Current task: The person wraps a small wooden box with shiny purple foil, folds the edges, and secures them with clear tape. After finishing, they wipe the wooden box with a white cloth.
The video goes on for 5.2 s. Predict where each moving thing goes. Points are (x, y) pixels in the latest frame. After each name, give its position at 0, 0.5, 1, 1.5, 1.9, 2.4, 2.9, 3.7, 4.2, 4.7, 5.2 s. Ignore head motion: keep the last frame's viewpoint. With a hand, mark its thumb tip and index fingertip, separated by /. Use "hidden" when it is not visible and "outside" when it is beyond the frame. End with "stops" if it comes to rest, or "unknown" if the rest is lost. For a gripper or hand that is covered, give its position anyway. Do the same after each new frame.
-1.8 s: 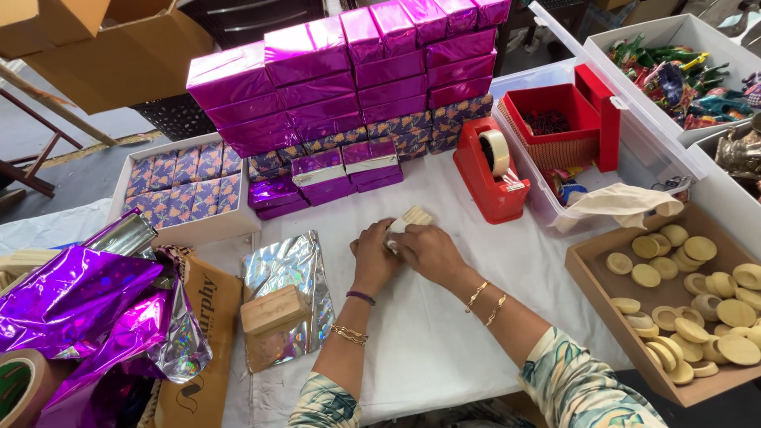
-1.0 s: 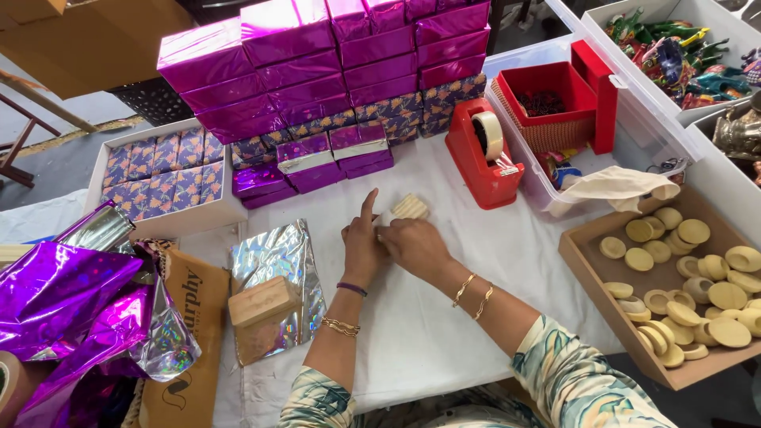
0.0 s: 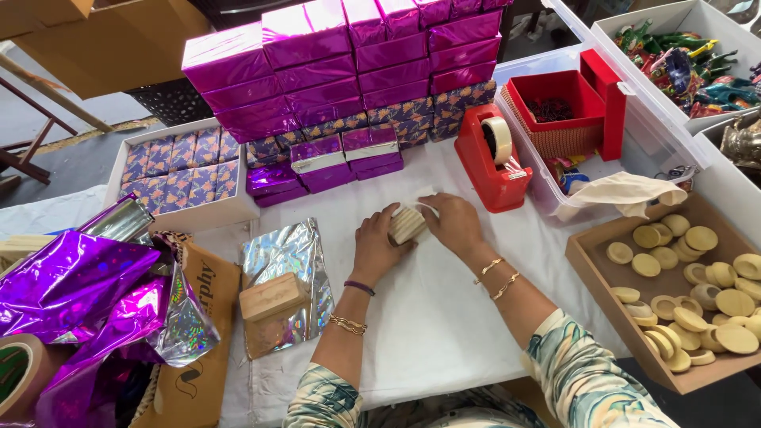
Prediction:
small white cloth: (422, 207) (405, 212) (423, 195) (427, 197) (429, 192) (415, 204) (391, 219) (390, 218) (389, 218) (393, 217) (409, 206)
left hand: (413, 247)/(397, 203) (412, 245)/(396, 203) (417, 229)/(409, 215) (420, 244)/(404, 226) (418, 243)/(404, 220) (417, 245)/(403, 215) (412, 245)/(402, 218) (412, 248)/(396, 222) (404, 242)/(400, 220) (410, 252)/(402, 223) (413, 249)/(399, 225)
right hand: (420, 213)/(415, 203) (410, 226)/(405, 215) (426, 201)/(425, 193) (422, 208)/(420, 198) (422, 206)/(421, 200) (413, 217)/(411, 210) (404, 228)/(400, 221) (400, 229)/(396, 220) (395, 231)/(394, 223) (398, 226)/(398, 219) (405, 220)/(405, 212)

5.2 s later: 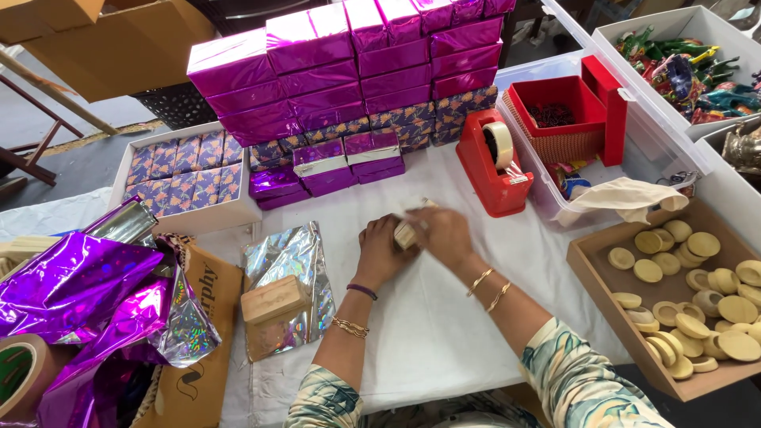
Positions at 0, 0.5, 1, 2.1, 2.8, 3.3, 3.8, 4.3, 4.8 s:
small wooden box with swivel lid: (408, 229) (412, 228) (414, 227) (416, 226) (416, 217) (417, 220) (416, 218) (413, 218) (400, 232)
small white cloth: (411, 209) (429, 196) (429, 194) (428, 194) (395, 219) (400, 222) stops
left hand: (415, 252)/(401, 227) (419, 252)/(406, 218) (422, 252)/(406, 218) (424, 243)/(402, 218) (402, 246)/(387, 208) (405, 245)/(390, 218) (407, 248)/(385, 196) (409, 243)/(377, 190) (404, 245)/(382, 191)
right hand: (408, 223)/(407, 215) (420, 210)/(421, 204) (422, 210)/(423, 202) (433, 200)/(434, 191) (401, 235)/(396, 227) (407, 236)/(398, 224) (403, 235)/(399, 224) (402, 231)/(403, 226) (405, 229)/(403, 222)

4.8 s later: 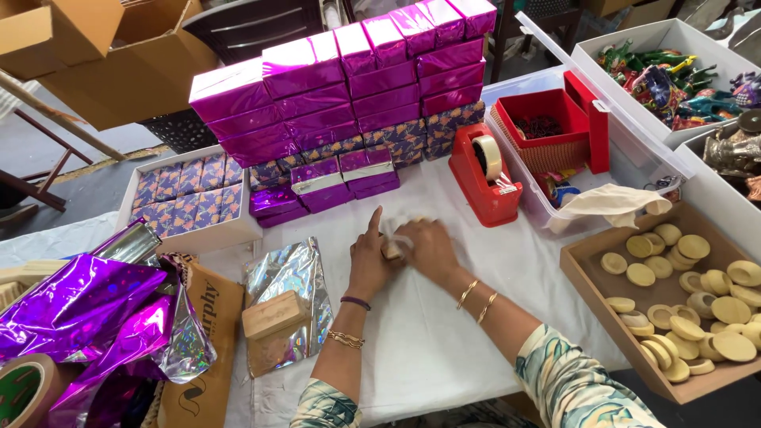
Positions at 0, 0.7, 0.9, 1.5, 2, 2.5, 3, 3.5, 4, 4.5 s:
small wooden box with swivel lid: (395, 246) (388, 229) (396, 237) (404, 239) (398, 243) (410, 233) (398, 232) (387, 246) (394, 239) (394, 237)
small white cloth: (396, 234) (400, 218) (402, 222) (418, 221) (408, 230) (388, 244) (392, 239) (395, 235) (407, 235) (403, 227)
left hand: (399, 258)/(376, 206) (403, 244)/(362, 205) (400, 245)/(358, 199) (414, 271)/(380, 212) (411, 254)/(385, 236) (400, 260)/(380, 211) (402, 255)/(375, 209) (362, 223)/(383, 211) (394, 232)/(398, 214) (389, 236)/(407, 229)
right hand: (399, 242)/(397, 235) (403, 229)/(407, 227) (405, 239)/(410, 231) (415, 231)/(415, 222) (409, 236)/(408, 227) (393, 254)/(387, 246) (445, 244)/(453, 236) (402, 242)/(395, 232) (404, 240)/(406, 241) (410, 236)/(411, 233)

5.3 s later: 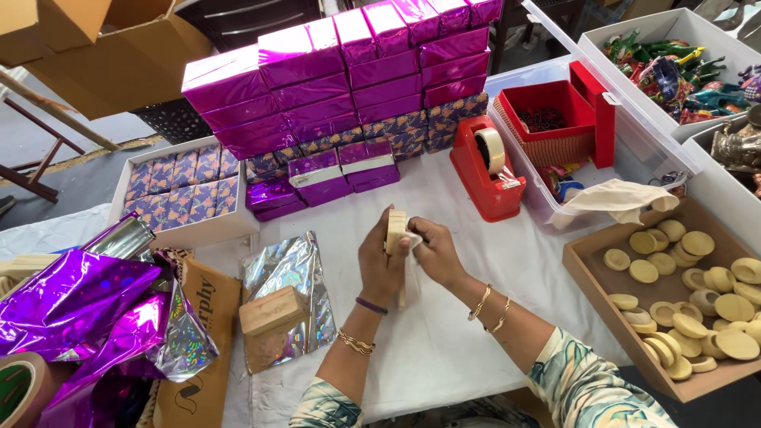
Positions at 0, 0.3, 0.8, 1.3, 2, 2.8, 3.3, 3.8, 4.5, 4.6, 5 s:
small wooden box with swivel lid: (396, 232) (360, 229) (390, 229) (390, 229) (315, 227) (320, 230) (355, 236) (300, 233) (352, 221) (369, 222) (369, 224)
small white cloth: (411, 238) (383, 240) (409, 269) (392, 263) (366, 254) (365, 260) (390, 242) (403, 220) (392, 229) (399, 235) (402, 234)
left hand: (405, 234)/(392, 206) (337, 218)/(359, 207) (409, 236)/(385, 205) (400, 227)/(382, 208) (300, 226)/(320, 209) (305, 233)/(322, 215) (365, 244)/(361, 222) (277, 242)/(294, 218) (346, 223)/(351, 205) (373, 231)/(371, 209) (374, 234)/(373, 213)
right hand: (410, 239)/(404, 239) (388, 250)/(391, 246) (397, 242)/(385, 243) (392, 245)/(386, 251) (367, 281)/(355, 250) (374, 279)/(370, 257) (387, 246)/(388, 243) (396, 226)/(405, 224) (392, 239)/(390, 227) (395, 241)/(393, 228) (386, 242)/(383, 246)

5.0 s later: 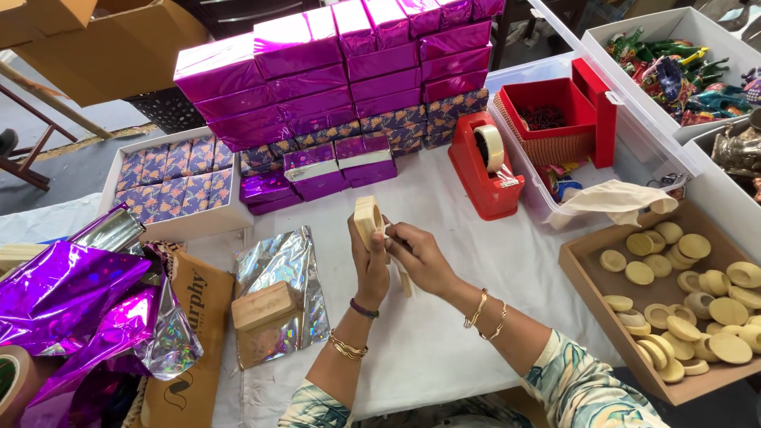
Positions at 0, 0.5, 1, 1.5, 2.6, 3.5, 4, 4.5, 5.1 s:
small wooden box with swivel lid: (370, 222) (395, 212) (408, 258) (415, 249) (410, 253) (402, 261) (411, 255) (416, 253) (425, 249)
small white cloth: (404, 232) (408, 230) (412, 229) (429, 220) (396, 239) hidden hidden hidden (442, 216)
left hand: (375, 233)/(374, 211) (404, 230)/(399, 210) (401, 243)/(389, 229) (416, 280)/(395, 242) (415, 279)/(393, 239) (413, 278)/(388, 216) (416, 278)/(386, 213) (416, 280)/(383, 210) (423, 290)/(394, 210)
right hand: (386, 241)/(383, 245) (415, 208)/(410, 213) (410, 226)/(408, 216) (424, 218)/(426, 209) (400, 244)/(403, 239) (400, 260)/(396, 253) (407, 247)/(402, 241) (411, 241)/(406, 235) (433, 215)/(435, 212)

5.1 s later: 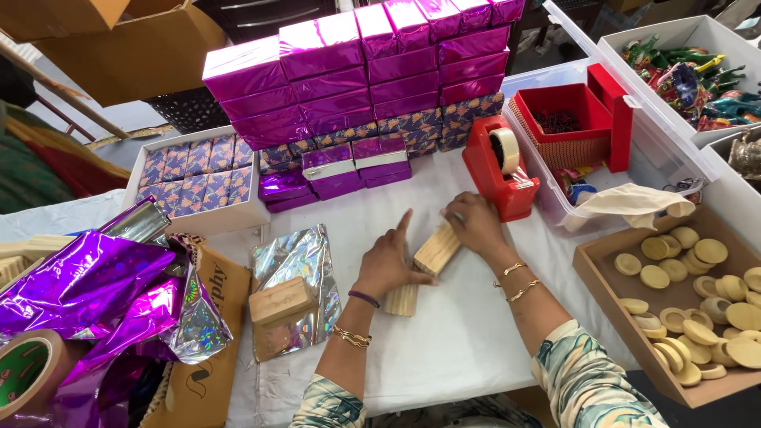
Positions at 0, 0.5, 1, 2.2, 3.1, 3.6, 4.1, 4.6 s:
small wooden box with swivel lid: (436, 248) (417, 233) (419, 238) (424, 239) (415, 226) (416, 223) (413, 219) (410, 215)
small white cloth: (453, 216) (457, 191) (409, 231) (408, 233) (404, 228) (405, 228) (404, 229) (400, 232)
left hand: (434, 288)/(407, 209) (423, 231)/(416, 215) (427, 256)/(408, 209) (427, 260)/(397, 207) (422, 247)/(389, 198) (418, 248)/(390, 198) (418, 243)/(387, 195) (420, 238)/(385, 193)
right hand: (445, 215)/(446, 213) (459, 191)/(459, 187) (415, 243)/(410, 233) (412, 240)/(408, 233) (409, 246)/(402, 233) (412, 243)/(406, 229) (409, 245)/(403, 234) (405, 246)/(399, 233)

